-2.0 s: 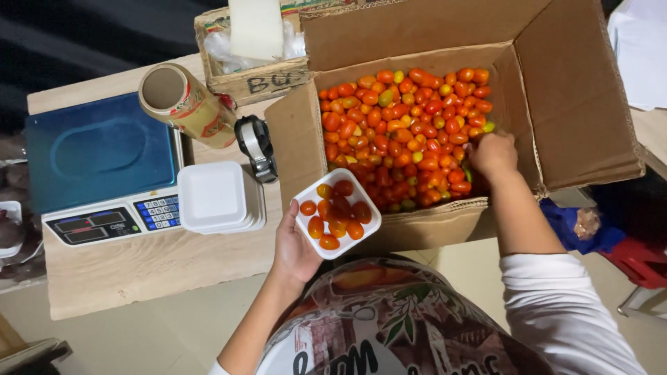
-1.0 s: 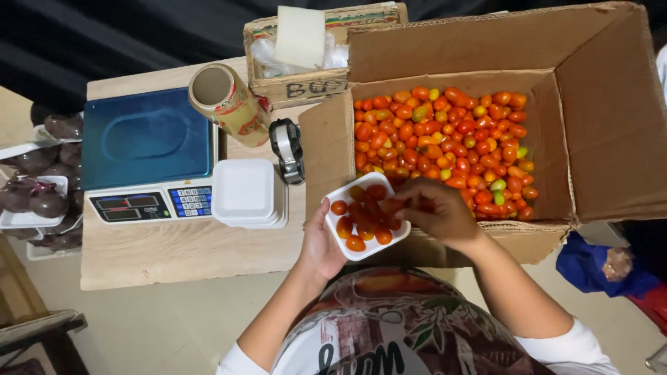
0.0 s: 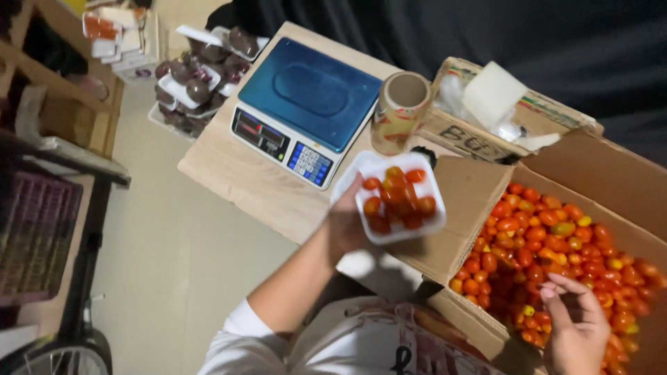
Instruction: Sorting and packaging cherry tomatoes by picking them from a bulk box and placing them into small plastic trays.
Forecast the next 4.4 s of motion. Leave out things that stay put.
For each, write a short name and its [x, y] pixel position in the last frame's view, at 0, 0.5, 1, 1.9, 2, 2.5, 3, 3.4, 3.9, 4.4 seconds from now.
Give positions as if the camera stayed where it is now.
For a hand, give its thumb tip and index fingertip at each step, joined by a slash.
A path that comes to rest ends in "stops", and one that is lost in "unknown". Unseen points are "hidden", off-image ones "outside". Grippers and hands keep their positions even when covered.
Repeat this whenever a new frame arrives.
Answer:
white foam tray of cherry tomatoes: [400, 198] [309, 134] [278, 126] [292, 121] [291, 121] [302, 98] [308, 88] stops
left hand: [361, 171]/[409, 183] [267, 130]/[302, 122] [237, 128]/[277, 106] [271, 122]/[279, 118] [275, 136]/[286, 130] [280, 117]/[288, 115] [295, 114]/[295, 111] [289, 117]/[298, 112] [293, 146]/[294, 143] [339, 149]/[330, 140]
right hand: [546, 290]/[557, 277] [487, 246]/[497, 235] [447, 236]/[455, 229] [456, 244]/[460, 240] [455, 242]/[458, 238] [459, 241]/[466, 237] [460, 246]/[464, 243] [474, 264]/[483, 257] [539, 296]/[548, 296] outside

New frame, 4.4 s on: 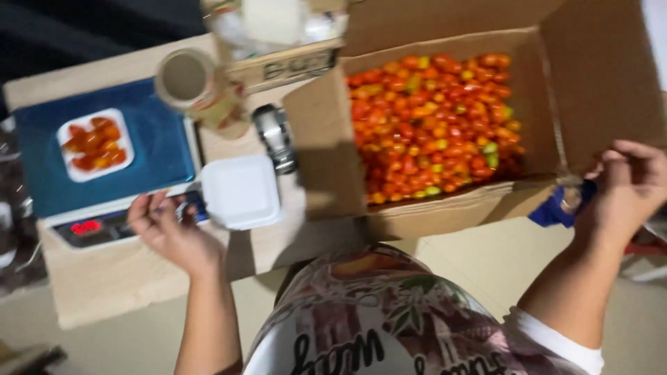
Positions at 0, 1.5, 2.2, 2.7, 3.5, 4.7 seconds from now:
orange-red cherry tomato: hidden [439, 168] [386, 191] [286, 193] [280, 208] [327, 207]
left hand: [167, 200]/[149, 200] [428, 162]/[437, 173] [387, 207]/[383, 169] [292, 209]/[278, 180] [263, 220]/[284, 193] [320, 212]/[322, 189]
right hand: [608, 156]/[621, 148] [444, 181]/[442, 152] [582, 114]/[586, 103] [490, 143]/[490, 131] [376, 149]/[382, 141] [358, 136]/[355, 134]

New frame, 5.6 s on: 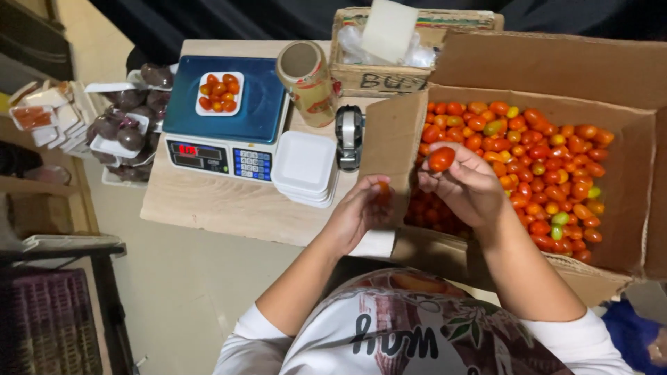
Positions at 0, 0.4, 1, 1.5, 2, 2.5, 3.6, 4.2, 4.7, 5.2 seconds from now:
orange-red cherry tomato: [382, 191] [356, 203] [214, 133] hidden hidden hidden hidden hidden hidden hidden
red cherry tomato: [442, 158] [379, 185] [226, 123] [248, 136] [271, 148] [281, 188] hidden hidden hidden hidden
orange cherry tomato: hidden hidden hidden hidden hidden hidden hidden [428, 154] [306, 167] [206, 102]
left hand: [374, 187]/[384, 180] [354, 180]/[372, 189] [232, 126]/[229, 122] [213, 105]/[202, 88] [275, 159]/[272, 138] [245, 192]/[274, 158] [317, 205]/[304, 209] [313, 212]/[319, 197] [295, 170]/[303, 165] [212, 111]/[206, 97]
right hand: [452, 165]/[432, 147] [385, 189]/[372, 176] [350, 162]/[348, 152] [366, 176]/[367, 169] [350, 175]/[348, 168] [312, 199]/[305, 178] [445, 211]/[460, 196] [435, 160]/[437, 145] [315, 177]/[316, 162] [327, 183]/[327, 169]

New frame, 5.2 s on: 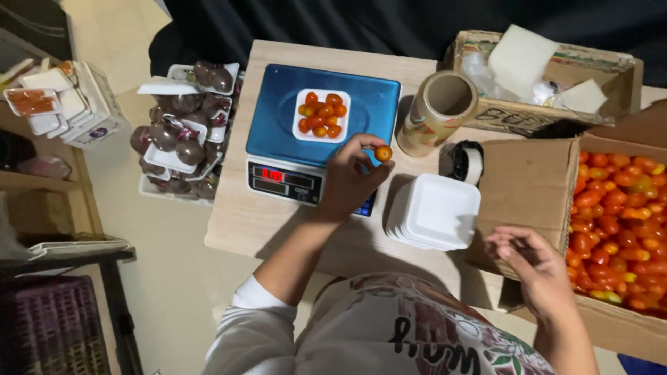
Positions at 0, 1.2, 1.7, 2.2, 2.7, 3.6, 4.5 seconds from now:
left hand: [390, 165]/[383, 148] [324, 90]/[319, 92] [325, 87]/[318, 82] [321, 99]/[326, 99] [322, 230]/[327, 235] [336, 205]/[344, 207] [301, 133]/[301, 128]
right hand: [501, 250]/[495, 232] [533, 273]/[535, 259] [533, 277]/[534, 262] [535, 267]/[536, 254] [501, 249]/[500, 236] [522, 276]/[522, 264] [529, 278]/[529, 266]

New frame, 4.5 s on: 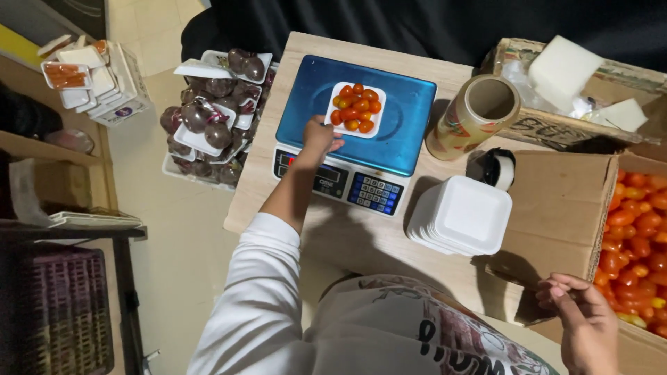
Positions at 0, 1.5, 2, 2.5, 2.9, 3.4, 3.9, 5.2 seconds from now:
white foam tray of cherry tomatoes: [355, 109] [254, 217] stops
white foam tray: [472, 213] [472, 213] [472, 213] [472, 213] [475, 211] [473, 233] [526, 283] [603, 316]
left hand: [331, 124]/[330, 120] [253, 245]/[248, 240] [261, 236]/[256, 237] [309, 242]/[312, 237] [437, 216]/[440, 193] [449, 235]/[436, 208] [513, 286]/[500, 256] [562, 308]/[564, 290]
right hand: [554, 289]/[555, 277] [511, 248]/[509, 237] [506, 251]/[505, 239] [533, 254]/[537, 246] [496, 244]/[507, 227] [506, 279]/[515, 249] [664, 312]/[655, 293] [603, 209]/[601, 190]

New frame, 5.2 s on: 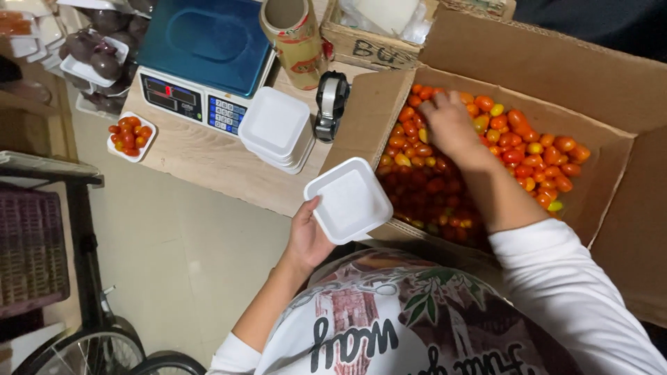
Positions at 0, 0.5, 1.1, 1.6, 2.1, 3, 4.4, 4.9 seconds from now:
white foam tray: [349, 200] [374, 184] [372, 185] [373, 184] [371, 186] [370, 188] [365, 188] [338, 204]
orange cherry tomato: hidden [391, 156] [369, 203] [370, 203] [366, 209] [365, 211] [361, 213] [335, 230]
orange-red cherry tomato: hidden hidden hidden [372, 187] [392, 197] [378, 199] [373, 203] [346, 218]
orange-red cherry tomato: hidden hidden hidden hidden hidden [381, 174] [364, 190] [336, 205]
red cherry tomato: hidden hidden hidden hidden hidden hidden [428, 118] [540, 72]
left hand: [317, 194]/[339, 185] [343, 171]/[367, 169] [339, 173]/[366, 173] [342, 172]/[369, 174] [338, 173]/[367, 175] [337, 173]/[369, 181] [333, 179]/[362, 183] [306, 198]/[333, 190]
right hand: [426, 127]/[422, 108] [392, 168]/[389, 145] [432, 122]/[435, 115] [397, 142]/[393, 131] [430, 114]/[435, 91] [405, 132]/[392, 128] [435, 125]/[435, 104] [547, 78]/[551, 62]

